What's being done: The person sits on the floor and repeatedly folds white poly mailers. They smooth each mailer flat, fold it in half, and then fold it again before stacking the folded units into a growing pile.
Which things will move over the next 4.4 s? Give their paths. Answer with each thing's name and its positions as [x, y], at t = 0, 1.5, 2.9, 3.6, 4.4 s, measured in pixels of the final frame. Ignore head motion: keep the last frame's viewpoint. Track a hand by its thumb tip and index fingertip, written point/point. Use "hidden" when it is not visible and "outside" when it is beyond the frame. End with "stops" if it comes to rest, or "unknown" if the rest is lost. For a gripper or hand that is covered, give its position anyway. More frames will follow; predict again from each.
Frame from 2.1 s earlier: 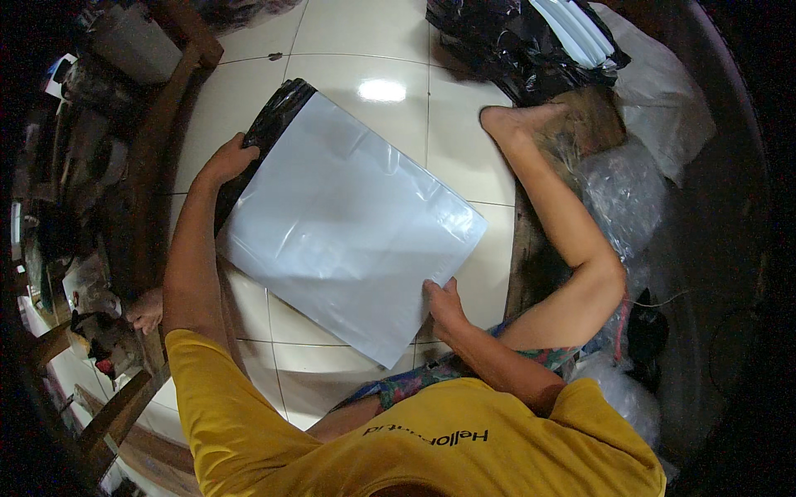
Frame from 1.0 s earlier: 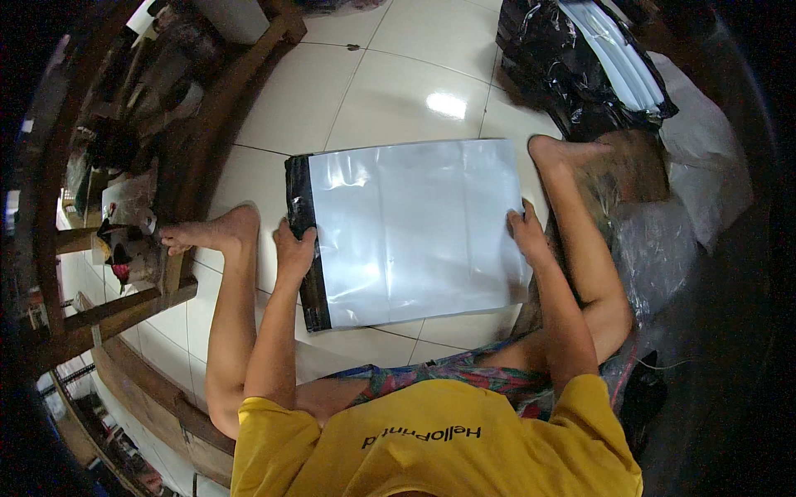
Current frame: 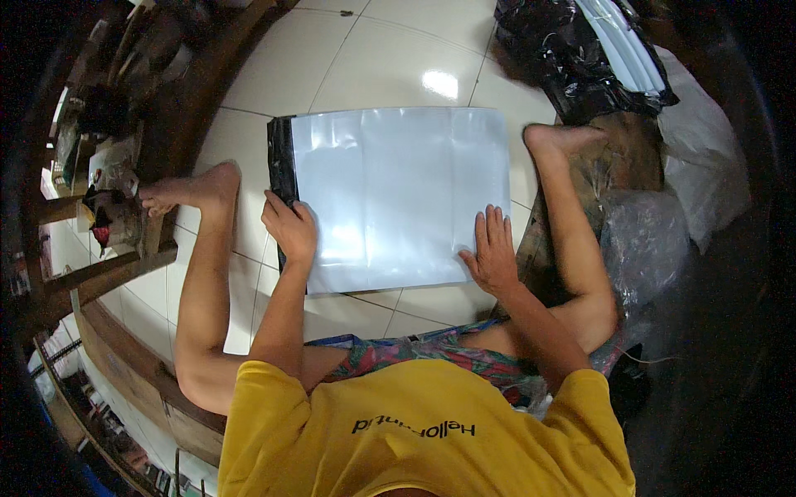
stack of white poly mailers with black flaps: [392, 199] [390, 196] [391, 193] [358, 199] [327, 210]
left hand: [296, 203]/[267, 191] [375, 245]/[349, 217] [305, 195]/[281, 187] [301, 198]/[299, 194] [322, 206]/[325, 207]
right hand: [462, 252]/[481, 214] [456, 163]/[472, 120] [495, 202]/[511, 191] [389, 229]/[416, 194] [332, 252]/[345, 209]

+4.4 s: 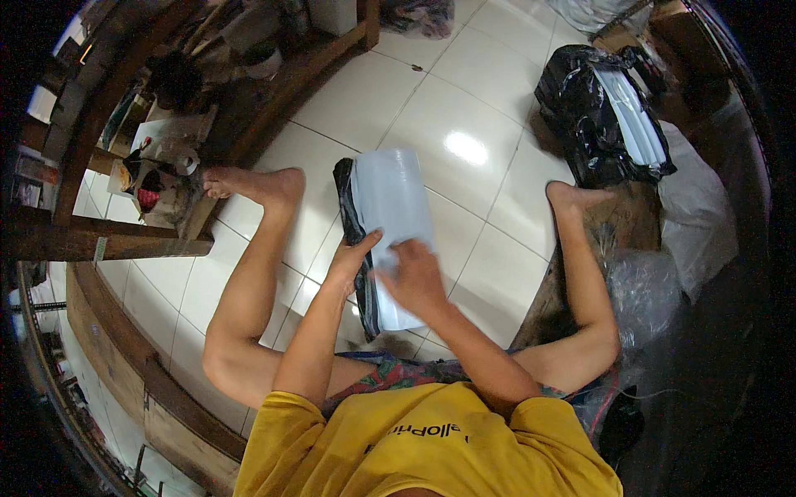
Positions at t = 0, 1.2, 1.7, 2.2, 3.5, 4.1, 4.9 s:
stack of white poly mailers with black flaps: [388, 236] [388, 201] [383, 201] [445, 174] [436, 196] [425, 191] [404, 215]
left hand: [380, 233]/[376, 236] [402, 259]/[356, 207] [411, 253]/[363, 197] [383, 244]/[353, 201] [397, 242]/[349, 188] [373, 229]/[361, 200] [363, 203]/[350, 199]
right hand: [383, 275]/[402, 239] [389, 273]/[405, 125] [363, 267]/[361, 119] [318, 319]/[275, 169] [387, 122]/[400, 17] [442, 277]/[497, 230] [460, 214]/[482, 200]

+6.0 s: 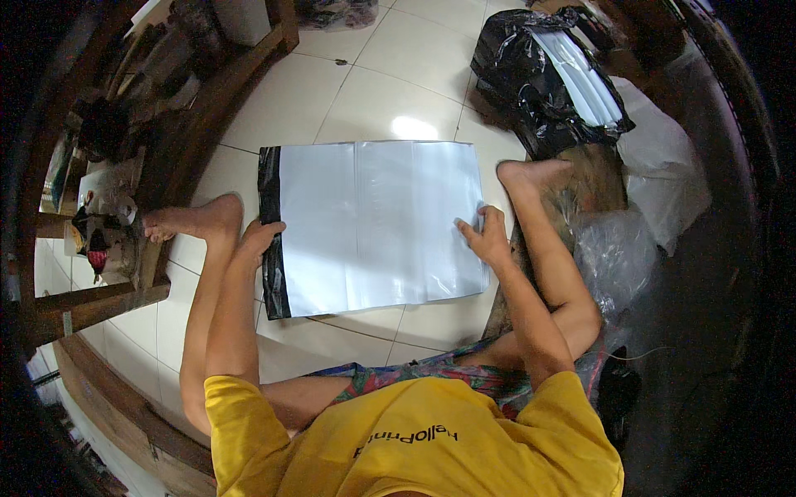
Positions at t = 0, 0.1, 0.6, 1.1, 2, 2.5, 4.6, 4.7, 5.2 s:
left hand: [284, 225]/[282, 225] [280, 227]/[277, 227] [277, 230]/[271, 227] [280, 223]/[264, 218] [290, 224]/[265, 217] [288, 220]/[269, 217] [403, 310]/[416, 280] [404, 313]/[416, 280] [292, 227]/[263, 225]
right hand: [459, 223]/[477, 208] [455, 219]/[479, 201] [346, 255]/[342, 240] [469, 214]/[477, 202] [444, 209]/[476, 204] [455, 209]/[475, 203] [412, 150]/[410, 137] [415, 149]/[414, 134] [463, 214]/[476, 214]

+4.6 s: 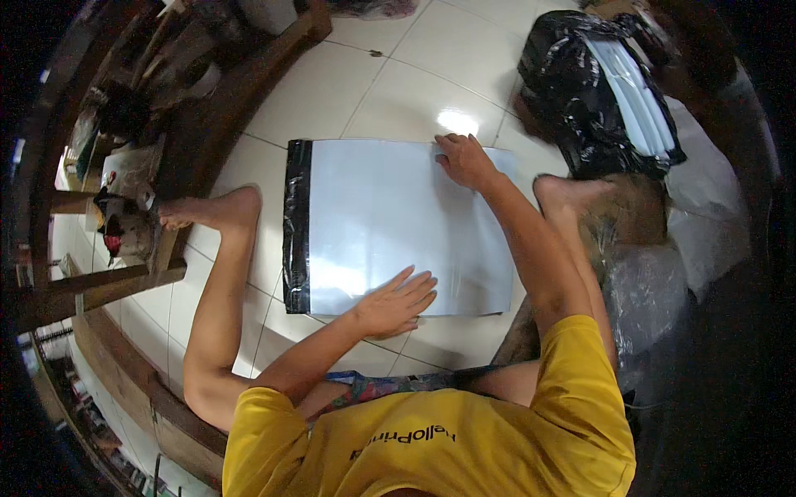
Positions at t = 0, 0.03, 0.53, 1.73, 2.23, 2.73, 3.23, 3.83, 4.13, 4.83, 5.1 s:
left hand: [416, 321]/[432, 291] [416, 324]/[432, 292] [312, 221]/[284, 216] [459, 278]/[451, 241] [368, 253]/[351, 221] [466, 207]/[452, 170] [363, 173]/[336, 145] [411, 316]/[411, 301] [403, 302]/[406, 288] [382, 288]/[384, 277] [383, 287]/[384, 276]
right hand: [444, 152]/[443, 138] [448, 151]/[448, 135] [493, 225]/[507, 226] [454, 280]/[462, 245] [465, 233]/[473, 200] [455, 200]/[466, 158] [459, 200]/[469, 158] [436, 307]/[431, 288] [431, 305]/[429, 294] [441, 298]/[438, 282] [468, 293]/[465, 275]

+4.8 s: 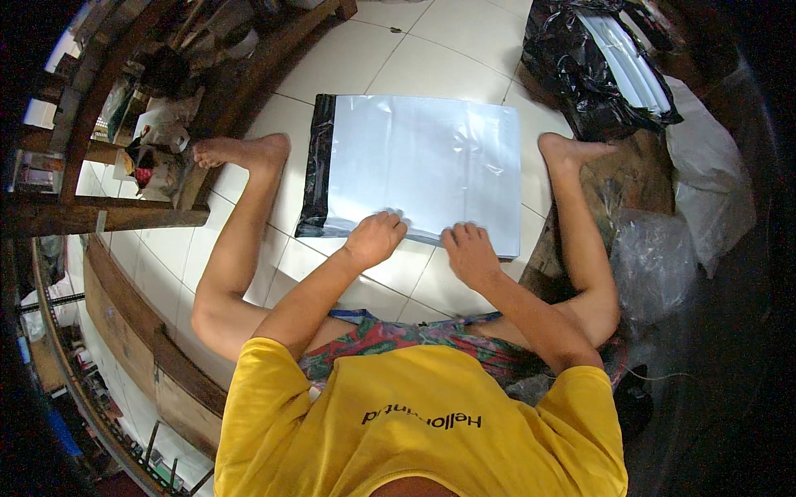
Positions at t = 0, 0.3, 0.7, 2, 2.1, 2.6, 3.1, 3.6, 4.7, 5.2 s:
stack of white poly mailers with black flaps: [414, 171] [416, 168] [412, 164] [417, 170] [419, 170] [421, 175] [419, 177] [404, 159] [391, 65] [463, 119]
left hand: [397, 237]/[399, 227] [398, 235]/[399, 225] [370, 230]/[374, 218] [335, 230]/[336, 197] [340, 236]/[346, 207] [340, 181]/[323, 178] [385, 228]/[381, 190] [396, 194]/[393, 158] [425, 168]/[353, 114] [425, 212]/[384, 140]
right hand: [453, 250]/[450, 234] [480, 248]/[476, 229] [502, 241]/[493, 226] [494, 227]/[483, 201] [493, 227]/[482, 200] [513, 204]/[523, 186] [508, 229]/[497, 196] [481, 168]/[481, 139] [401, 213]/[420, 132] [419, 226]/[409, 184]

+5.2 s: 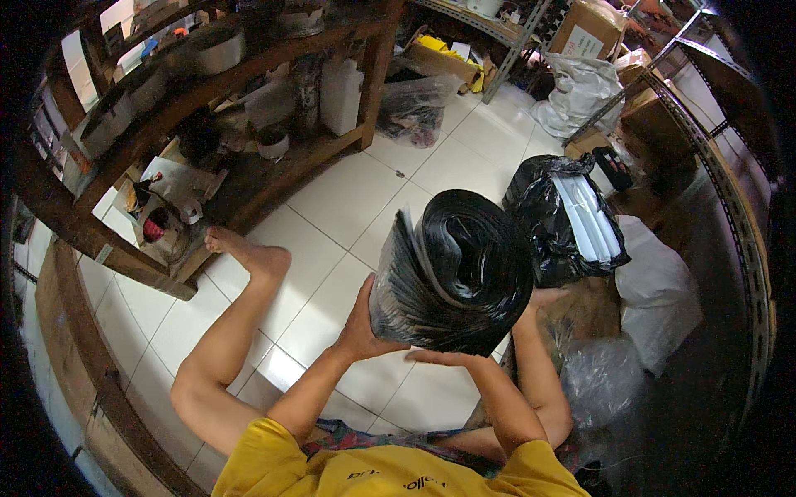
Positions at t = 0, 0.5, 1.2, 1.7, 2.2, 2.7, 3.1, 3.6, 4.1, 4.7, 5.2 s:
stack of white poly mailers with black flaps: [448, 276] [468, 285] [457, 286] [452, 303] [460, 284] [467, 285] [468, 282] [458, 290] [475, 281] [468, 290] [467, 281]
left hand: [403, 347]/[378, 281] [401, 337]/[379, 292] [409, 337]/[377, 293] [410, 342]/[371, 295] [404, 336]/[374, 293] [414, 340]/[376, 293] stops
right hand: [405, 360]/[398, 325] [398, 344]/[395, 313] [507, 258]/[507, 118] [357, 206]/[371, 129] [450, 240]/[443, 95] [374, 165]/[398, 82] [423, 158]/[428, 73] [452, 269]/[439, 156] [486, 216]/[494, 82] [371, 201]/[390, 102] [388, 181]/[395, 65]

